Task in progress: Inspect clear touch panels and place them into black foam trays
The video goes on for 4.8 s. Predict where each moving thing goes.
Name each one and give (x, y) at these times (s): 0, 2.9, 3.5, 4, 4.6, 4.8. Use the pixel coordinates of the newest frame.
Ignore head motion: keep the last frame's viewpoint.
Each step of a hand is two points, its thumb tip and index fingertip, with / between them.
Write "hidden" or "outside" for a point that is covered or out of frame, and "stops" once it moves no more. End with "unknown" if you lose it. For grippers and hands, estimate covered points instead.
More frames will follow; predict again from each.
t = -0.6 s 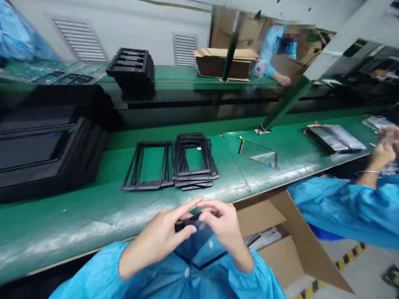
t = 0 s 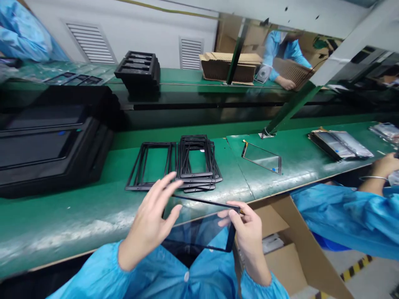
clear touch panel with black border: (262, 158) (256, 177) (270, 200) (198, 242) (191, 238) (182, 239)
black plastic bezel frame: (155, 165) (154, 169) (137, 180) (187, 210) (190, 218) (194, 220)
left hand: (180, 204)/(183, 184) (136, 149)/(135, 146) (128, 147)/(130, 137) (166, 196)/(171, 180) (173, 202)/(176, 183) (175, 203)/(178, 185)
right hand: (228, 207)/(225, 205) (250, 183)/(253, 179) (263, 208)/(265, 196) (219, 217)/(225, 196) (214, 216)/(224, 194) (212, 216)/(224, 193)

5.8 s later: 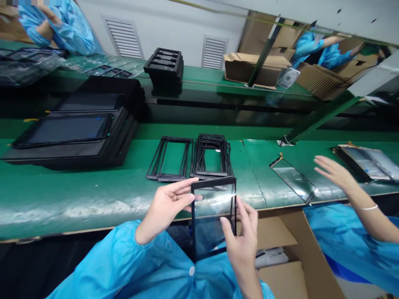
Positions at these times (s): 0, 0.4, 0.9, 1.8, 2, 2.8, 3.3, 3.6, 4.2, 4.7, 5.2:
clear touch panel with black border: (214, 218) (212, 233) (213, 233) (205, 221) (203, 220) (207, 230) (201, 240) (206, 236) (214, 236) (215, 220) (205, 230)
black plastic bezel frame: (214, 218) (212, 233) (213, 233) (204, 221) (202, 220) (206, 230) (200, 240) (205, 236) (214, 236) (214, 220) (205, 230)
left hand: (197, 194)/(197, 178) (197, 208)/(199, 192) (199, 212)/(204, 193) (185, 197)/(179, 186) (184, 198)/(177, 187) (197, 209)/(204, 198) (210, 212)/(220, 205) (204, 200)/(208, 195) (205, 212)/(208, 192) (195, 195)/(192, 187) (212, 209)/(217, 208)
right hand: (227, 215)/(238, 197) (241, 201)/(236, 196) (232, 203)/(229, 195) (247, 204)/(237, 215) (248, 205)/(237, 214) (237, 215)/(233, 209) (228, 212)/(220, 195) (246, 204)/(230, 205) (233, 205)/(223, 219) (261, 206)/(247, 196) (237, 215)/(234, 210)

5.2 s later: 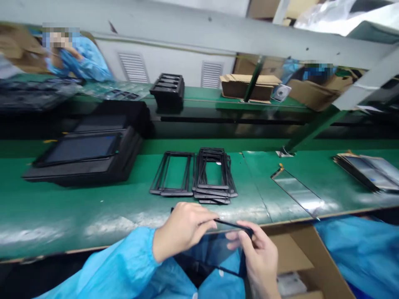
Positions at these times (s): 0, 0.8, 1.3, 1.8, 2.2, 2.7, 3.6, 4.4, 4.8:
clear touch panel with black border: (209, 245) (93, 103) (111, 101) (116, 108) stops
black plastic bezel frame: (209, 245) (90, 101) (109, 99) hidden hidden hidden hidden hidden hidden
clear touch panel with black border: (296, 194) (296, 194) (296, 194) (296, 194) (300, 199) (287, 237) (220, 262) (222, 258) (218, 257)
black plastic bezel frame: (175, 174) (175, 174) (175, 174) (175, 174) (174, 174) (187, 211) (213, 222) (214, 226) (213, 226)
left hand: (215, 222)/(220, 222) (60, 101)/(56, 96) (91, 84)/(91, 83) (165, 134)/(165, 131) (173, 143)/(173, 139) (175, 186)/(176, 172) (192, 209)/(196, 192) (195, 212)/(200, 197) (195, 211)/(198, 194)

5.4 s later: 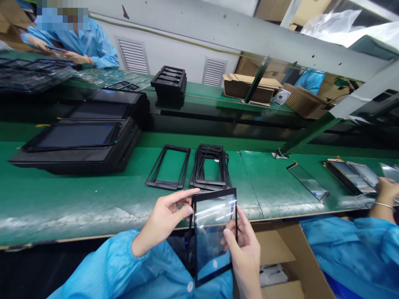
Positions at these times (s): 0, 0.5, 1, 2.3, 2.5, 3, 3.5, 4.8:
clear touch panel with black border: (216, 236) (215, 230) (214, 232) (212, 230) (211, 228) (211, 233) (211, 240) (212, 224)
black plastic bezel frame: (211, 228) (213, 229) (213, 231) (212, 233) (212, 233) (208, 239) (204, 247) (198, 229)
left hand: (197, 207)/(199, 189) (196, 205)/(198, 189) (195, 205)/(196, 188) (194, 203)/(195, 187) (195, 202)/(195, 187) (196, 210)/(198, 195) (194, 216)/(196, 201) (187, 204)/(182, 192)
right hand: (227, 225)/(236, 207) (225, 224)/(236, 207) (225, 224)/(235, 208) (223, 223)/(233, 207) (223, 222)/(233, 206) (237, 214)/(239, 198) (235, 208)/(230, 209) (248, 212)/(239, 224)

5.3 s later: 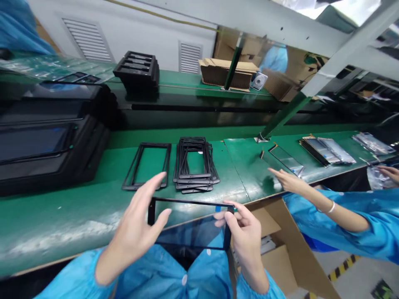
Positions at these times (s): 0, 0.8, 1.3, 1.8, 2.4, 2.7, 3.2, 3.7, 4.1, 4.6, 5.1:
clear touch panel with black border: (190, 224) (189, 244) (193, 243) (197, 227) (197, 225) (212, 205) (213, 209) (210, 209) (207, 211) (200, 220) (212, 199)
black plastic bezel frame: (190, 224) (189, 244) (193, 243) (197, 227) (197, 225) (212, 205) (213, 209) (210, 209) (207, 211) (200, 220) (212, 199)
left hand: (173, 206)/(171, 179) (188, 206)/(197, 203) (184, 209)/(192, 198) (178, 204)/(180, 193) (184, 207)/(189, 205) (194, 210)/(198, 199) (196, 226)/(202, 204) (189, 245)/(199, 204) (186, 247)/(196, 204) (191, 211)/(194, 182) (181, 205)/(189, 198)
right hand: (225, 208)/(223, 202) (224, 201)/(211, 203) (226, 203)/(214, 217) (244, 198)/(229, 194) (237, 206)/(230, 194) (219, 203)/(229, 187) (223, 205)/(236, 186) (220, 203)/(233, 187) (218, 204)/(229, 187) (212, 210)/(224, 190) (219, 204)/(224, 191)

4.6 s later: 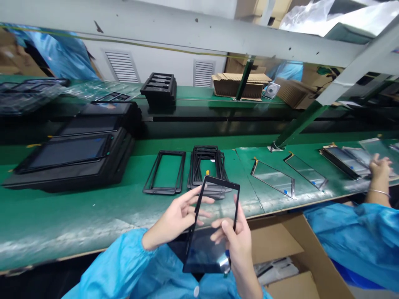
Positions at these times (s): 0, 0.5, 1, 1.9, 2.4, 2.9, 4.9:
clear touch panel with black border: (212, 225) (223, 206) (228, 221) (223, 224) (213, 221) (197, 243) (83, 109)
black plastic bezel frame: (212, 225) (223, 206) (228, 221) (223, 224) (213, 221) (197, 243) (83, 109)
left hand: (203, 215)/(206, 188) (195, 209)/(202, 203) (191, 209)/(200, 209) (186, 206)/(194, 195) (194, 208)/(202, 204) (188, 209)/(196, 205) (66, 107)/(62, 106)
right hand: (223, 217)/(236, 198) (231, 211)/(235, 199) (227, 231)/(231, 220) (222, 234)/(226, 224) (208, 233)/(208, 223) (226, 208)/(224, 197) unknown

